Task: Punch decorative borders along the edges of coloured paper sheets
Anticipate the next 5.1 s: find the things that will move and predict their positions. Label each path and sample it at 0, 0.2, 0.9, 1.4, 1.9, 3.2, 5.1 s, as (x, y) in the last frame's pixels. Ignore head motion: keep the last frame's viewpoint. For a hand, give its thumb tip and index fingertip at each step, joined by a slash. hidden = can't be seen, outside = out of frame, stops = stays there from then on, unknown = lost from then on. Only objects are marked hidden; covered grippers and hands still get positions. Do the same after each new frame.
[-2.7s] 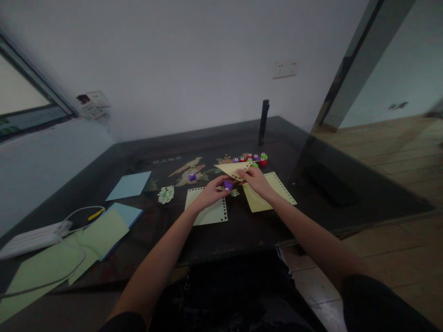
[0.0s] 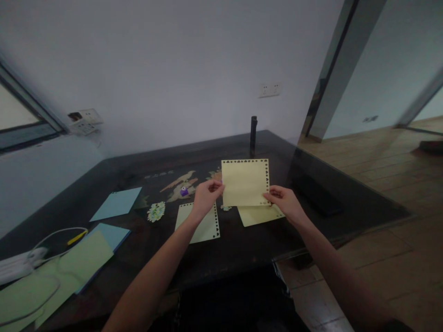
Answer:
yellow paper sheet with punched border: (245, 183) (247, 183) (258, 203) (256, 204) (258, 203) (252, 203) (252, 203)
pale green paper sheet with punched border: (201, 225) (201, 225) (201, 225) (201, 225) (201, 225) (201, 225) (187, 198)
left hand: (224, 187)/(223, 188) (226, 188)/(224, 188) (240, 207)/(237, 200) (239, 209)/(239, 205) (250, 227)/(252, 214) (193, 200)/(196, 197) unknown
right hand: (262, 195)/(264, 193) (266, 193)/(266, 188) (279, 203)/(275, 197) (279, 206)/(276, 202) (266, 188)/(262, 184) (233, 190)/(231, 189) (208, 189)/(208, 186)

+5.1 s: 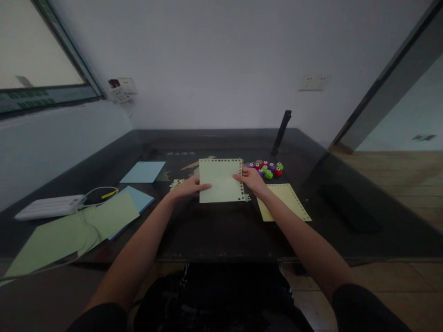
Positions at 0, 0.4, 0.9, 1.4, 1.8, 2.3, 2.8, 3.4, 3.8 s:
pale green paper sheet with punched border: (221, 180) (221, 176) (190, 150) (192, 150) (196, 152) (220, 166) (226, 168) (229, 172) (232, 173)
small purple craft punch: (205, 174) (205, 174) (205, 174) (218, 178) (231, 183) (251, 189) stops
right hand: (232, 177)/(231, 173) (235, 170)/(235, 171) (217, 178)/(217, 179) (199, 177)/(205, 170) (204, 177)/(207, 171) (253, 186)/(249, 182) (256, 187)/(256, 182) (255, 188)/(258, 183) (254, 189)/(255, 186)

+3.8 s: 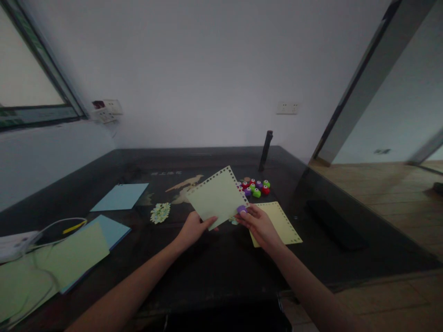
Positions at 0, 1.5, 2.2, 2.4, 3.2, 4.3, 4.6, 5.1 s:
pale green paper sheet with punched border: (218, 196) (218, 199) (218, 200) (219, 199) (218, 200) (212, 194) (210, 191) (208, 189)
left hand: (217, 217)/(217, 218) (217, 219)/(216, 225) (218, 219)/(217, 225) (218, 220)/(217, 227) (218, 220)/(216, 227) (212, 213)/(213, 219) (210, 211)/(211, 218) (210, 210)/(210, 214)
right hand: (241, 213)/(243, 208) (240, 212)/(240, 207) (240, 211)/(239, 207) (240, 211)/(239, 207) (241, 211)/(239, 207) (233, 208)/(234, 203) (232, 210)/(232, 206) (239, 201)/(234, 211)

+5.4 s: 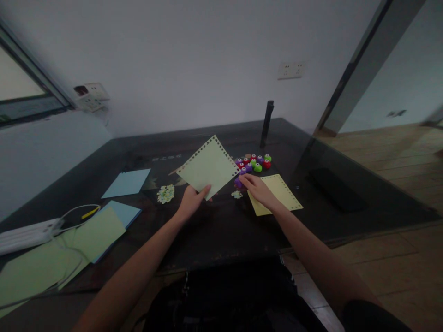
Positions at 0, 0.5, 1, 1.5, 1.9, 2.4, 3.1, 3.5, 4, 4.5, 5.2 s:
pale green paper sheet with punched border: (208, 167) (210, 167) (208, 167) (207, 167) (207, 167) (209, 168) (211, 171) (218, 174) (224, 180) (230, 179) (273, 191)
small purple craft punch: (238, 183) (240, 183) (240, 184) (243, 180) (245, 176) (264, 164) (263, 165) hidden hidden hidden (265, 167)
left hand: (211, 186)/(213, 191) (212, 187)/(213, 192) (211, 187)/(211, 193) (210, 187)/(209, 194) (210, 187)/(210, 194) (211, 188)/(210, 197) (212, 189)/(210, 192) (216, 192)/(215, 193) (210, 185)/(210, 189) (214, 184)/(211, 186) (255, 191)/(253, 187)
right hand: (238, 177)/(237, 184) (237, 181)/(237, 184) (238, 178)/(239, 181) (238, 183)/(238, 177) (241, 179)/(243, 172) (261, 166)/(264, 164) (263, 167)/(263, 162) (240, 167)/(240, 168) (241, 174)/(244, 173) (245, 170)/(250, 171) (285, 181)/(285, 176)

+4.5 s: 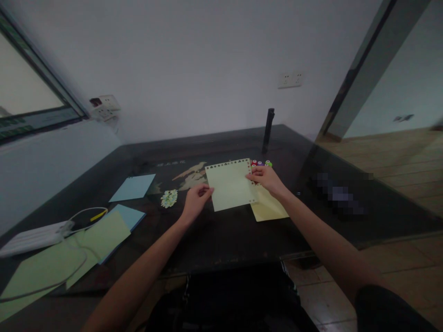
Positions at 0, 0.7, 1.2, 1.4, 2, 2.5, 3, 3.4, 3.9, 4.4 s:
pale green paper sheet with punched border: (230, 184) (273, 197) (272, 199) stops
left hand: (215, 189)/(212, 191) (255, 197)/(253, 193) (262, 209)/(262, 204) (272, 225)/(271, 208) (269, 221)/(270, 209) stops
right hand: (245, 176)/(250, 177) (285, 187)/(286, 182) (283, 193)/(283, 188) (283, 193)/(283, 187) (275, 183)/(274, 178) (270, 183)/(269, 182) (270, 183)/(269, 182) (269, 184)/(268, 182) (256, 185)/(255, 183) (257, 184)/(256, 183)

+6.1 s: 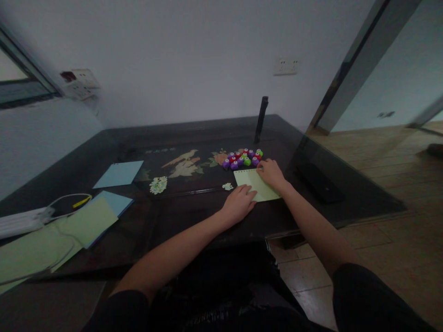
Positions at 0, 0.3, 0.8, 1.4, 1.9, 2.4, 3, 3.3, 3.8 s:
left hand: (255, 202)/(256, 194) (255, 202)/(256, 191) (220, 220)/(216, 222) (221, 223)/(217, 226) (225, 226)/(214, 227) stops
right hand: (257, 170)/(257, 168) (259, 168)/(258, 166) (228, 212)/(236, 213) (226, 225)/(233, 225) (224, 229)/(235, 225) (223, 227)/(234, 223) (224, 234)/(233, 226) stops

